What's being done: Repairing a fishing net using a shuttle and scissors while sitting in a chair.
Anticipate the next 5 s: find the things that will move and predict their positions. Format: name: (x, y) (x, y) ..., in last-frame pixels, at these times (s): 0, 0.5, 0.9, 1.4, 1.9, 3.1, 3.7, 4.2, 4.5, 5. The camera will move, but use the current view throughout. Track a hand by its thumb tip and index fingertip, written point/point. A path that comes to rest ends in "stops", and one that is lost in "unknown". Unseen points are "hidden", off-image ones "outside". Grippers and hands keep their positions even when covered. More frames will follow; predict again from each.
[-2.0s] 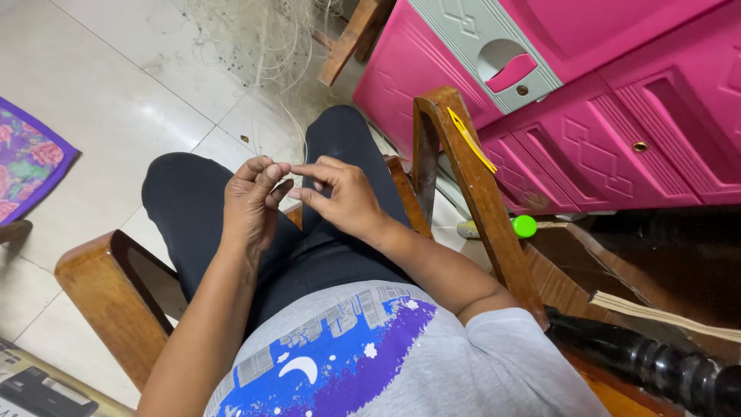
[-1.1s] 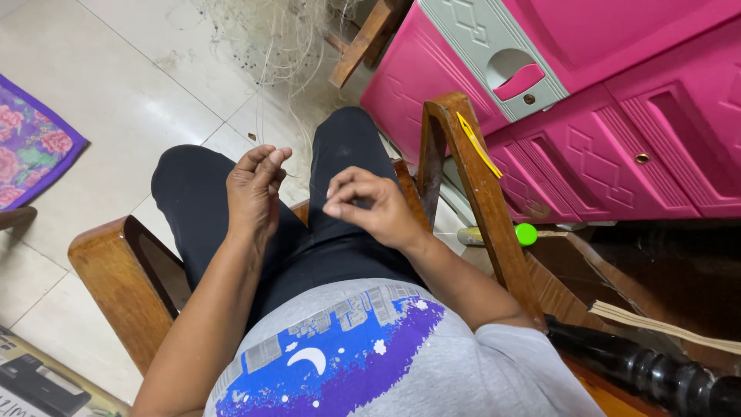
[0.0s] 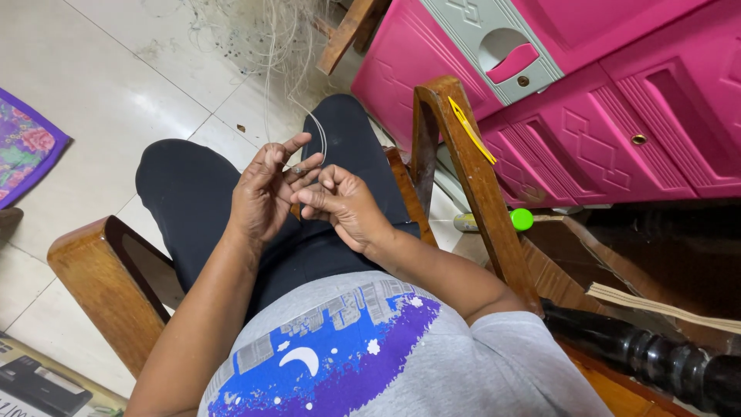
translucent nylon fishing net: (276, 49) (276, 53) (282, 60) (285, 56) (290, 58) (303, 47) (264, 44) (258, 47) (253, 49) (250, 44)
left hand: (274, 151)/(283, 159) (269, 157)/(275, 173) (274, 159)/(278, 180) (280, 164)/(286, 185) (285, 167)/(293, 186) (306, 190)/(313, 193) (246, 156)/(251, 169) (235, 151)/(248, 156) (228, 174)/(242, 173) (242, 172)/(227, 171)
right hand: (301, 192)/(326, 186) (293, 191)/(336, 190) (295, 190)/(340, 191) (304, 176)/(337, 181) (304, 175)/(312, 164) (286, 166)/(288, 162) (289, 151)/(287, 150) (357, 156)/(355, 156) (347, 170)/(343, 170) (317, 189)/(314, 191)

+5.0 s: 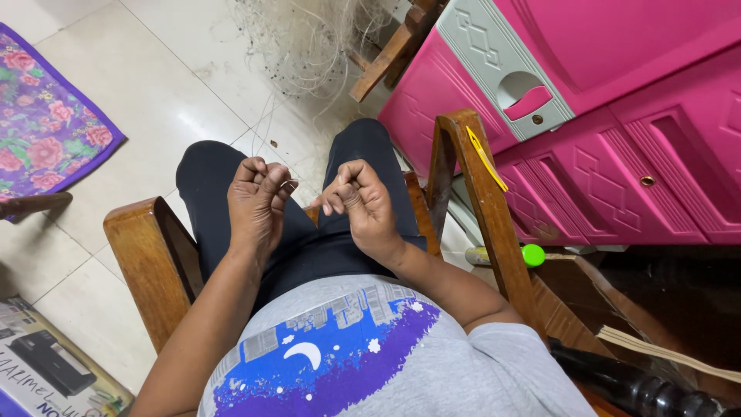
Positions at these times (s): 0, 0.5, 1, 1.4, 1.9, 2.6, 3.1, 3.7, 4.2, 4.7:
left hand: (279, 167)/(265, 165) (254, 167)/(261, 164) (244, 167)/(247, 161) (235, 164)/(241, 160) (263, 178)/(263, 176) (259, 178)/(261, 175) (245, 172)/(248, 167) (269, 174)/(269, 173) (261, 172)/(264, 170) (265, 177)/(266, 175)
right hand: (343, 183)/(339, 185) (341, 125)/(335, 127) (329, 135)/(326, 135) (315, 156)/(312, 159) (292, 161)/(293, 155) (286, 168)/(287, 162) (339, 147)/(338, 137) (275, 173)/(279, 164) (308, 170)/(305, 167) (297, 164)/(295, 165)

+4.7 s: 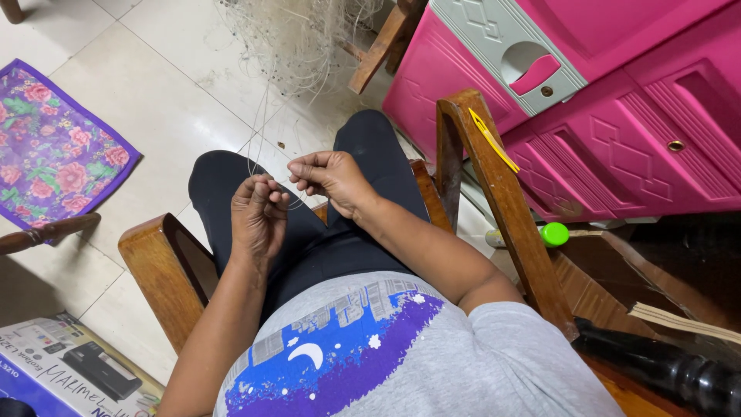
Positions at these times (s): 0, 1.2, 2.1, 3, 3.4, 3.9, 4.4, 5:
translucent nylon fishing net: (289, 60) (299, 58) (295, 58) (294, 61) (291, 61) (292, 63) (295, 72) (295, 76)
left hand: (262, 182)/(264, 180) (264, 187)/(267, 185) (264, 180)/(267, 176) (280, 180)/(280, 181) (280, 179)/(279, 182) (266, 180)/(272, 178) (273, 190)/(277, 191) (271, 210)/(269, 214)
right hand: (292, 166)/(292, 167) (288, 164)/(284, 167) (282, 168)/(275, 169) (284, 162)/(278, 161) (290, 169)/(284, 156) (298, 173)/(299, 173) (341, 201)/(344, 203) (321, 213)/(321, 212)

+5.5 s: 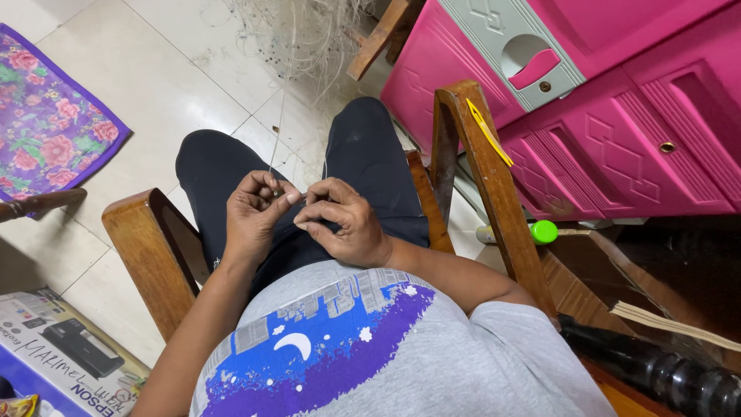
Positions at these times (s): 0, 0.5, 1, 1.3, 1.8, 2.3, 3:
right hand: (300, 221)/(297, 220) (300, 223)/(295, 225) (319, 185)/(318, 180) (304, 183)/(304, 176) (306, 184)/(305, 182) (297, 188)/(294, 181) (298, 184)/(293, 183)

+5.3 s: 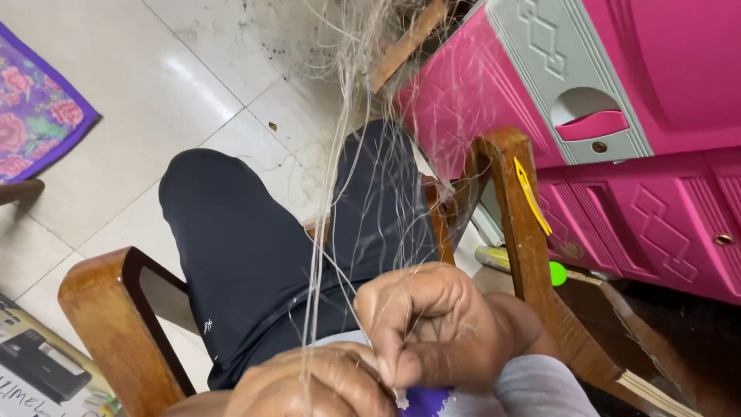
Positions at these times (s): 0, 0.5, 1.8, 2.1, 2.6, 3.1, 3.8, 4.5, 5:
translucent nylon fishing net: (365, 116) (366, 190) (361, 195) (349, 196) (320, 131) (325, 132) (338, 139) (348, 132) (340, 131)
left hand: (350, 398)/(378, 390) outside (302, 408)/(272, 403) (309, 375)/(279, 387) (284, 274)/(280, 262) (273, 274)/(268, 267) (301, 278)/(295, 273) (320, 284)/(305, 274) (301, 264)/(290, 258)
right hand: (400, 373)/(393, 365) (397, 374)/(394, 365) outside/(409, 391) outside (335, 266)/(324, 265) (307, 261)/(304, 257) (315, 296)/(315, 287) (322, 304)/(322, 296) (328, 293)/(323, 287)

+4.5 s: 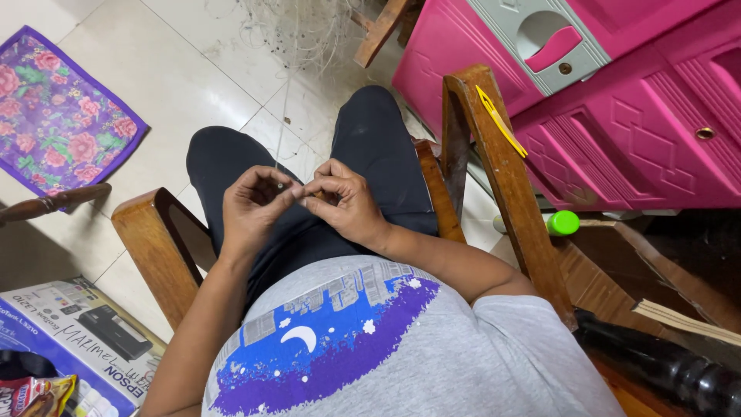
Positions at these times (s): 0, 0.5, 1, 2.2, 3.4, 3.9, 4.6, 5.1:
left hand: (300, 189)/(287, 181) (285, 177)/(277, 174) (282, 175)/(274, 172) (277, 170)/(269, 169) (282, 171)/(274, 170) (294, 171)/(284, 169) (285, 165)/(276, 164) (284, 167)/(277, 165)
right hand: (301, 201)/(299, 192) (298, 180)/(296, 179) (317, 157)/(317, 146) (300, 154)/(299, 154) (289, 162)/(288, 156) (290, 166)/(290, 160) (294, 160)/(297, 164) (294, 160)/(294, 167)

